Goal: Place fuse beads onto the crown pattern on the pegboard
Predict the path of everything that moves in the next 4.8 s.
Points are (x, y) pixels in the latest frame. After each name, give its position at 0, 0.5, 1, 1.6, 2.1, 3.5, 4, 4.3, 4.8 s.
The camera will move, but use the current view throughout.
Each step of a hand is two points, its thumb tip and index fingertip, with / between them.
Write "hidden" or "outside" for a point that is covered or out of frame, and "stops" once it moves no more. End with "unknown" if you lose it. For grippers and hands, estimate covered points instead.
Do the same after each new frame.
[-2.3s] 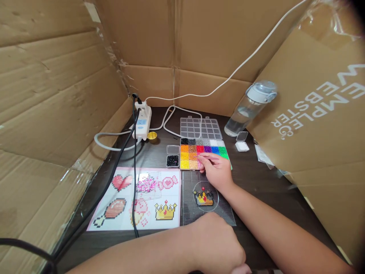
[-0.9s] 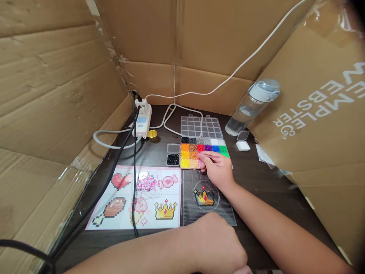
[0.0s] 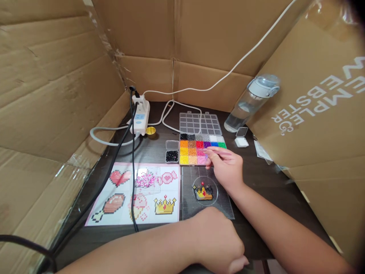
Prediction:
pink tweezers: (218, 153) (233, 194) (234, 197) (233, 197) (237, 180) (206, 154) (222, 157) (235, 195) (235, 197)
right hand: (207, 149)/(206, 150) (226, 194)/(220, 191) (226, 195)/(221, 192) (225, 196)/(220, 192) (230, 180)/(225, 177) (196, 152)/(197, 151) (215, 156)/(212, 155) (227, 192)/(221, 191) (226, 195)/(221, 193)

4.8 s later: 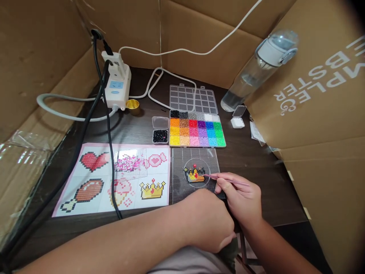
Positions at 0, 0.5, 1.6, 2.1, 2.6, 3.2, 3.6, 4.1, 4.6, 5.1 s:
pink tweezers: (227, 179) (227, 179) (196, 132) (196, 134) (202, 133) (231, 178) (227, 179) (227, 179) (231, 157) (199, 132)
left hand: (231, 237)/(216, 231) (232, 237)/(217, 231) (213, 229)/(208, 229) (218, 232)/(211, 231) (228, 237)/(214, 230) (232, 237)/(216, 232) (232, 238)/(217, 232) (232, 238)/(216, 232) (231, 241)/(214, 233) (227, 238)/(213, 233)
right hand: (218, 178)/(212, 175) (218, 177)/(213, 174) (187, 132)/(186, 131) (187, 132)/(186, 132) (192, 128)/(189, 131) (222, 177)/(216, 174) (219, 177)/(213, 175) (218, 177)/(213, 175) (218, 155)/(213, 154) (190, 130)/(188, 131)

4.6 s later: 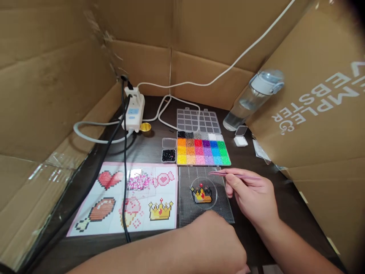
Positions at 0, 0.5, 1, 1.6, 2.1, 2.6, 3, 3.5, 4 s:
pink tweezers: (237, 176) (206, 151) (205, 150) (212, 152) (245, 203) (240, 202) (238, 201) stops
left hand: (246, 273)/(227, 262) (241, 269)/(225, 261) (243, 267)/(228, 261) (248, 273)/(238, 271) (247, 270)/(231, 263) (247, 269)/(231, 261) stops
right hand: (225, 174)/(220, 172) (197, 149)/(195, 150) (196, 149)/(195, 149) (203, 150)/(202, 151) (233, 200)/(228, 196) (228, 198)/(223, 193) stops

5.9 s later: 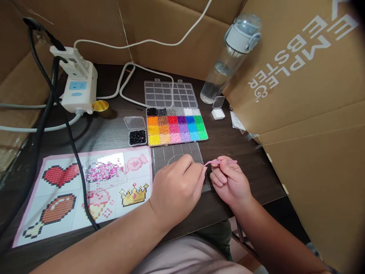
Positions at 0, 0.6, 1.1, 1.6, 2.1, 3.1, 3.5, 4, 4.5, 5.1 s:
pink tweezers: (220, 162) (220, 162) (214, 172) (212, 173) (211, 173) (211, 174) (218, 156) (174, 129) (176, 127) (176, 127)
left hand: (203, 171)/(201, 171) (202, 171)/(200, 172) (221, 237)/(210, 232) (217, 229)/(206, 226) (216, 227)/(205, 225) (216, 227)/(205, 225) (217, 232)/(204, 225) (200, 227)/(195, 226) (202, 230)/(196, 229) (204, 230)/(198, 231)
right hand: (221, 162)/(221, 159) (220, 162)/(220, 159) (209, 172)/(204, 169) (204, 172)/(198, 170) (203, 173)/(197, 171) (202, 173)/(198, 171) (215, 153)/(210, 150) (166, 131)/(162, 131) (170, 128)/(167, 131) (169, 127)/(166, 129)

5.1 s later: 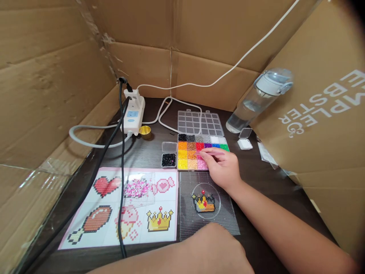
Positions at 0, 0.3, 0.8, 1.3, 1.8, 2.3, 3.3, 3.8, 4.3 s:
pink tweezers: (209, 153) (209, 152) (229, 150) (245, 171) (248, 171) (259, 171) (261, 177) (261, 177) (265, 171)
left hand: outside outside (257, 239)/(237, 247) (227, 189)/(231, 175) (222, 184)/(228, 176) (221, 189)/(235, 178) (223, 194)/(242, 183) stops
right hand: (202, 152)/(199, 154) (202, 152)/(199, 154) (224, 146)/(223, 151) (245, 167)/(240, 172) (246, 168)/(243, 169) (257, 168)/(250, 169) (258, 175)/(250, 178) (258, 175)/(252, 179) (264, 167)/(258, 170)

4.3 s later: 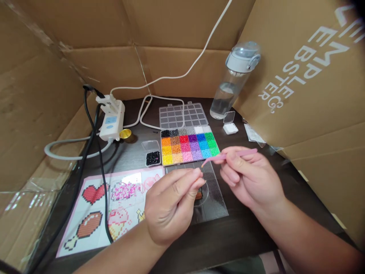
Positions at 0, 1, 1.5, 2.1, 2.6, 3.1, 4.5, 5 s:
pink tweezers: (229, 155) (217, 186) (215, 185) (215, 186) (229, 166) (225, 167) (224, 167) (222, 168)
left hand: (195, 183)/(204, 172) (233, 272)/(234, 268) (230, 270)/(231, 265) (230, 267)/(231, 267) (218, 194)/(220, 189) (212, 188)/(213, 178) (211, 187)/(213, 178) (209, 185)/(211, 179)
right hand: (227, 151)/(224, 156) (211, 188)/(205, 190) (209, 187)/(204, 190) (208, 189)/(204, 191) (232, 164)/(230, 163) (226, 165)/(224, 167) (223, 165)/(222, 167) (223, 166)/(222, 168)

